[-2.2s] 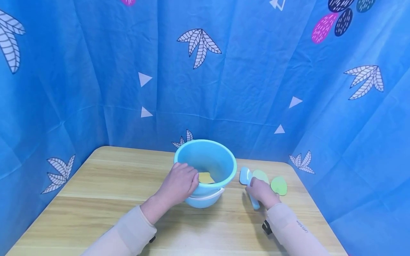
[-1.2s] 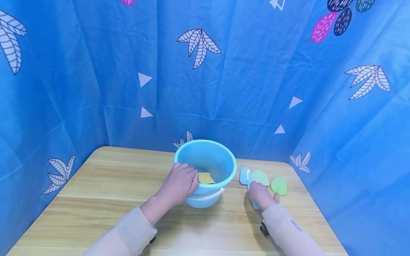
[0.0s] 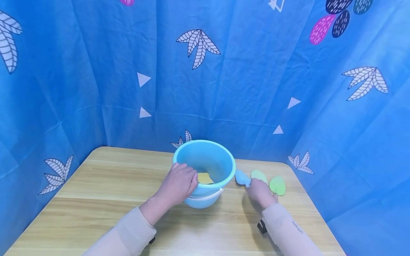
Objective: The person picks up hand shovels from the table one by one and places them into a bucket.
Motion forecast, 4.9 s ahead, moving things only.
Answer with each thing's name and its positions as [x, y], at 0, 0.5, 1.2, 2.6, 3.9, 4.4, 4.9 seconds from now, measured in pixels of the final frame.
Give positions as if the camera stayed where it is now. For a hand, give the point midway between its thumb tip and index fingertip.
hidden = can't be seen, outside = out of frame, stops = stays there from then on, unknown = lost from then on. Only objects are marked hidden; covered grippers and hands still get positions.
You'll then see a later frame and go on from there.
light blue plastic hand shovel: [245, 181] [246, 181] [247, 181] [251, 164] [240, 152] [231, 153] [225, 156]
right hand: [247, 187] [250, 187] [251, 186] [258, 173] [246, 160] [237, 161] [231, 164]

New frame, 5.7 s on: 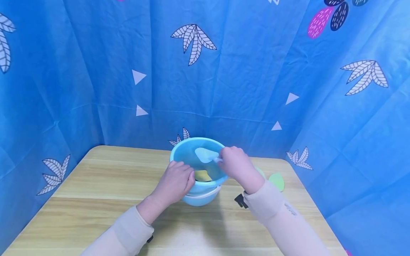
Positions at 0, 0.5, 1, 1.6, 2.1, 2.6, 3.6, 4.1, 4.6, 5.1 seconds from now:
light blue plastic hand shovel: [212, 156] [207, 161] [205, 166] [204, 169] [203, 171] stops
right hand: [218, 164] [214, 166] [210, 168] [209, 169] [206, 169] [205, 171] [204, 173] stops

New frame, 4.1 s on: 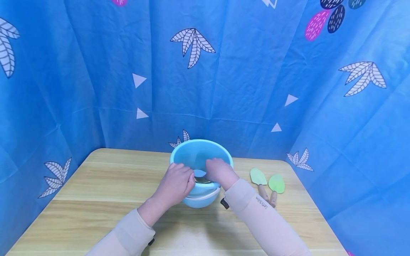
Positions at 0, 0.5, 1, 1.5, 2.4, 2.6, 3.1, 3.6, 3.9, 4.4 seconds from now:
right hand: [204, 175] [203, 177] [203, 177] [203, 172] [203, 167] [203, 166] [205, 164] [208, 160] [210, 159] [219, 156]

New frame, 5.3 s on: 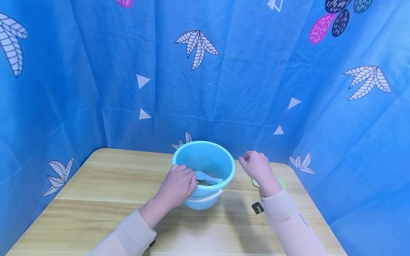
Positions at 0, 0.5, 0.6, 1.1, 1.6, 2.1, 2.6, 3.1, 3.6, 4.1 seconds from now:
right hand: [239, 160] [246, 166] [248, 167] [255, 172] [258, 178] [259, 183] [260, 188] [261, 191] stops

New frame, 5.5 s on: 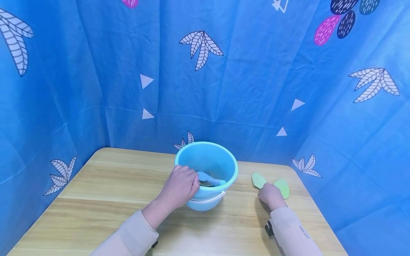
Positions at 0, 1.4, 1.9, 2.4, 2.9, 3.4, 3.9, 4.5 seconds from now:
pale green shovel with wooden handle: [262, 185] [261, 183] [262, 184] [263, 182] [267, 178] [268, 176] [267, 172] [265, 169]
right hand: [261, 195] [264, 188] [265, 187] [266, 185] [269, 184] [270, 181] [270, 178] [269, 175]

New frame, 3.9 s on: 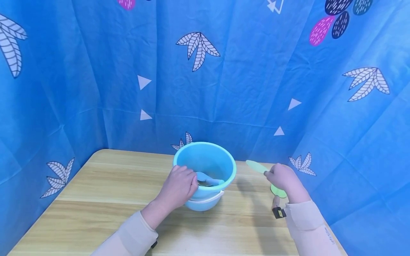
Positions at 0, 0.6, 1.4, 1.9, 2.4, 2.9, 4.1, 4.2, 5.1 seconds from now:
pale green shovel with wooden handle: [264, 171] [262, 168] [256, 162] [252, 160] [243, 159] [234, 159] [220, 163] [219, 162] [210, 167]
right hand: [268, 177] [267, 174] [262, 169] [254, 169] [247, 168] [241, 167] [226, 168] [224, 168] [213, 171]

